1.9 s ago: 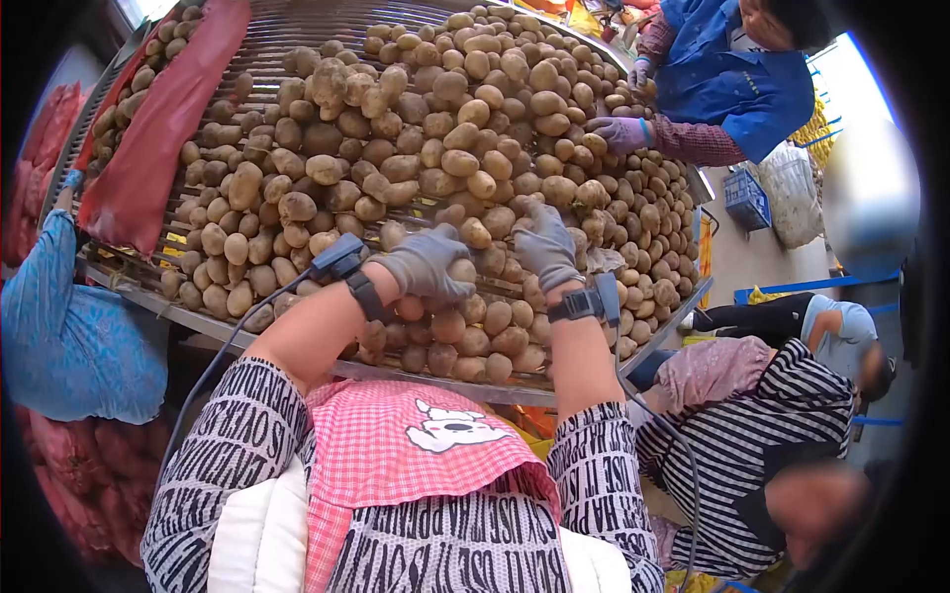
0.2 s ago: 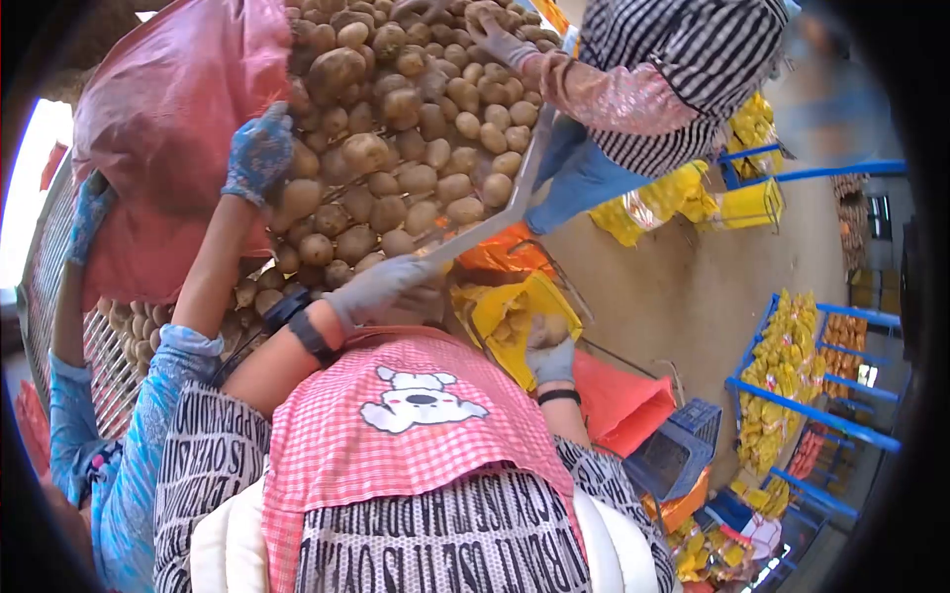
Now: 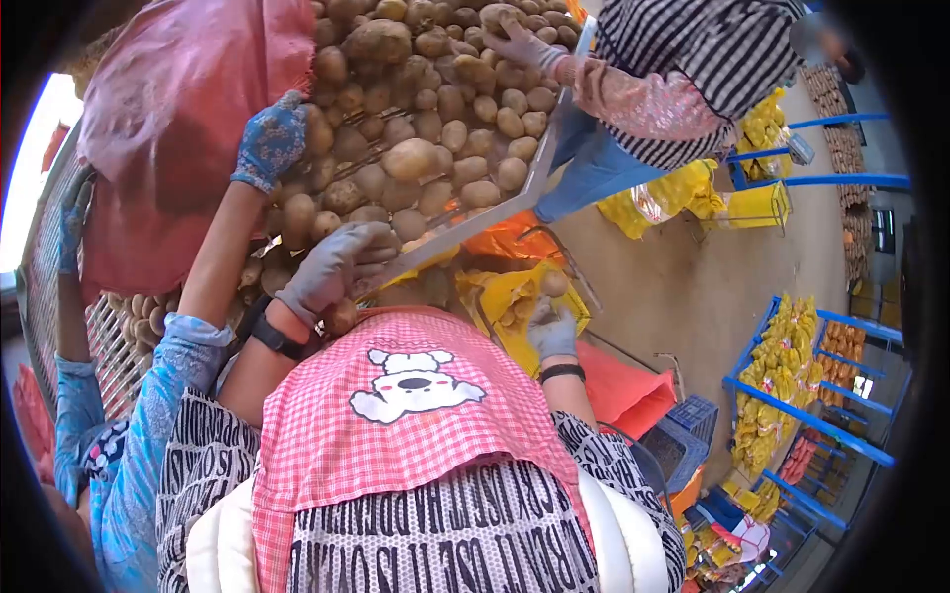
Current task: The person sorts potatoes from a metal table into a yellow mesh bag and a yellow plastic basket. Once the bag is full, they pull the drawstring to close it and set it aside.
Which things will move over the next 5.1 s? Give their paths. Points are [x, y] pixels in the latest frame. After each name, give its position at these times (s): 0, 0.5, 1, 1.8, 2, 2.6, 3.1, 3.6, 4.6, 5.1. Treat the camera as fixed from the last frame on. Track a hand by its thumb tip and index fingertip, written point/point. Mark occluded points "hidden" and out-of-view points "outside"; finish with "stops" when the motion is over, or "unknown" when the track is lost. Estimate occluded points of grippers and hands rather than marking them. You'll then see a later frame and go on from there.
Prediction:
small round potato: [340, 316] [279, 329] [375, 222] [302, 257] [325, 240] [332, 235] [334, 234] [312, 174] [307, 188] [347, 210]
handful of potatoes: hidden hidden hidden hidden hidden hidden hidden [237, 257] [280, 213] [308, 241]
left hand: [366, 228]/[387, 230] [258, 283]/[263, 268] [292, 320]/[262, 289] [257, 322]/[227, 320] [267, 308]/[234, 303] [203, 341]/[207, 314] [202, 309]/[166, 307] [246, 251]/[219, 233] [288, 216]/[261, 193] [297, 256]/[301, 196]
right hand: [562, 302]/[548, 294] [459, 234]/[447, 231] [372, 238]/[369, 191] [304, 276]/[281, 250] [323, 257]/[313, 217] [327, 234]/[317, 210] [328, 225]/[320, 209] [290, 152]/[289, 147] [270, 172]/[278, 134] [321, 221]/[312, 161]

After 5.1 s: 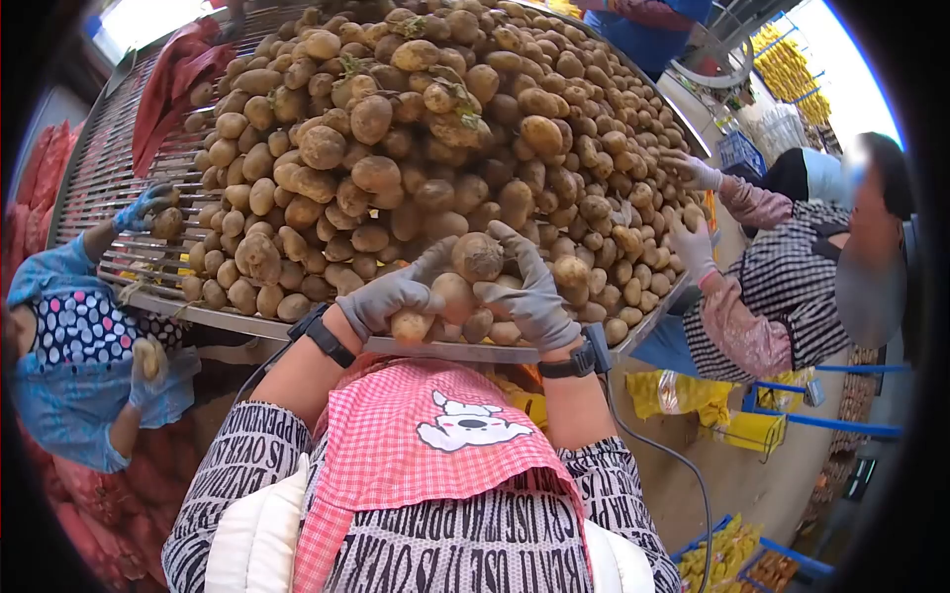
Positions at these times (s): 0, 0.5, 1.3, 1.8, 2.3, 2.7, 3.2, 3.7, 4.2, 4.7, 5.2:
small round potato: [505, 294] [599, 485] hidden hidden hidden hidden hidden hidden hidden hidden hidden
handful of potatoes: [450, 294] [596, 442] hidden hidden hidden hidden hidden hidden hidden hidden hidden
pair of potatoes: hidden hidden hidden hidden [535, 226] [371, 199] [376, 229] [508, 319] [573, 478] hidden hidden
handful of large potatoes: hidden hidden hidden hidden hidden [311, 148] [272, 253] [343, 256] [602, 420] hidden hidden
left hand: [439, 301]/[463, 246] [599, 441]/[624, 427] [476, 321]/[491, 313] [431, 283]/[446, 262] [297, 188]/[289, 162] [315, 173]/[295, 129] [247, 236]/[279, 225] [299, 231]/[359, 229] [632, 388]/[621, 415] [566, 362]/[565, 378] [408, 268]/[431, 270]
right hand: [478, 287]/[498, 225] [622, 482]/[635, 451] [549, 329]/[546, 324] [496, 201]/[513, 171] [564, 195]/[545, 188] [370, 199]/[367, 147] [371, 202]/[354, 197] [546, 296]/[490, 268] [603, 473]/[590, 453] [588, 444]/[582, 434] [491, 330]/[483, 336]

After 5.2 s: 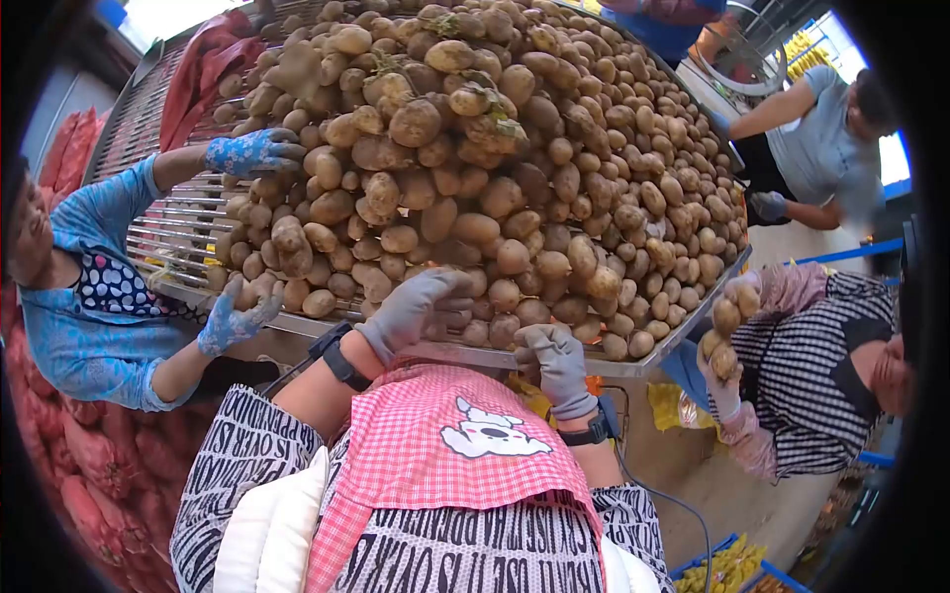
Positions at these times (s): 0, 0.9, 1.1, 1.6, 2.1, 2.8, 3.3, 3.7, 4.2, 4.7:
knobby brown potato: hidden [357, 151] [327, 177] [367, 220] [442, 241] [210, 290] [207, 314] [345, 280] [597, 419] [618, 410]
long pale potato: hidden hidden [488, 131] [522, 275] [487, 296] [284, 349] [299, 341] [430, 307] [622, 431] [634, 415]
left hand: [448, 274]/[469, 275] [353, 148]/[345, 131] [288, 166]/[331, 150] [348, 196]/[384, 197] [436, 234]/[456, 212] [184, 296]/[206, 270] [183, 318]/[202, 294] [315, 266]/[355, 250] [616, 383]/[610, 364] [632, 312]/[629, 308]
right hand: [531, 330]/[521, 335] [485, 148]/[505, 107] [483, 157]/[505, 118] [532, 281]/[514, 258] [530, 295]/[471, 267] [285, 335]/[270, 337] [294, 348]/[290, 327] [453, 310]/[407, 286] [641, 443]/[615, 408] [649, 420]/[627, 400]

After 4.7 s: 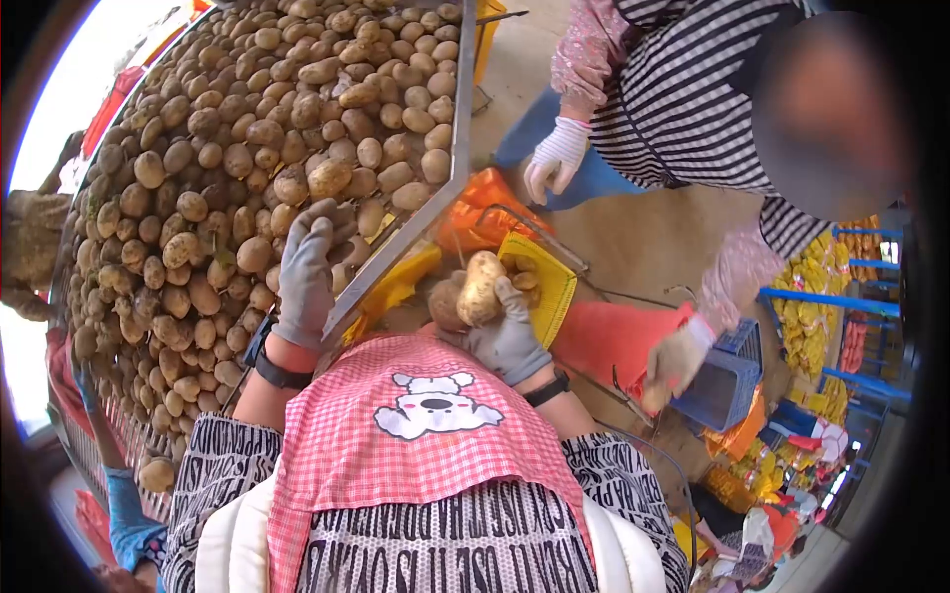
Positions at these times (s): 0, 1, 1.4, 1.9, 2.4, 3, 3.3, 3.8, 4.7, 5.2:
empty yellow mesh bag: [395, 288] [395, 288] [395, 288] [355, 328] [350, 345] [333, 355] [326, 354] [315, 360] [330, 356] [419, 327]
left hand: [324, 224]/[337, 208] [370, 386]/[367, 383] [362, 333]/[353, 328] [386, 332]/[383, 326] [354, 317]/[367, 311] [348, 361]/[355, 354] [355, 359]/[361, 349] [344, 353]/[349, 350] [328, 370]/[340, 367] [376, 313]/[390, 318]
right hand: [504, 281]/[463, 274] [460, 391]/[449, 398] [464, 407]/[455, 410] [444, 402]/[438, 401] [387, 362]/[394, 347] [362, 355]/[365, 354] [352, 361]/[357, 343] [354, 367]/[341, 338] [393, 279]/[386, 272] [525, 354]/[517, 338]

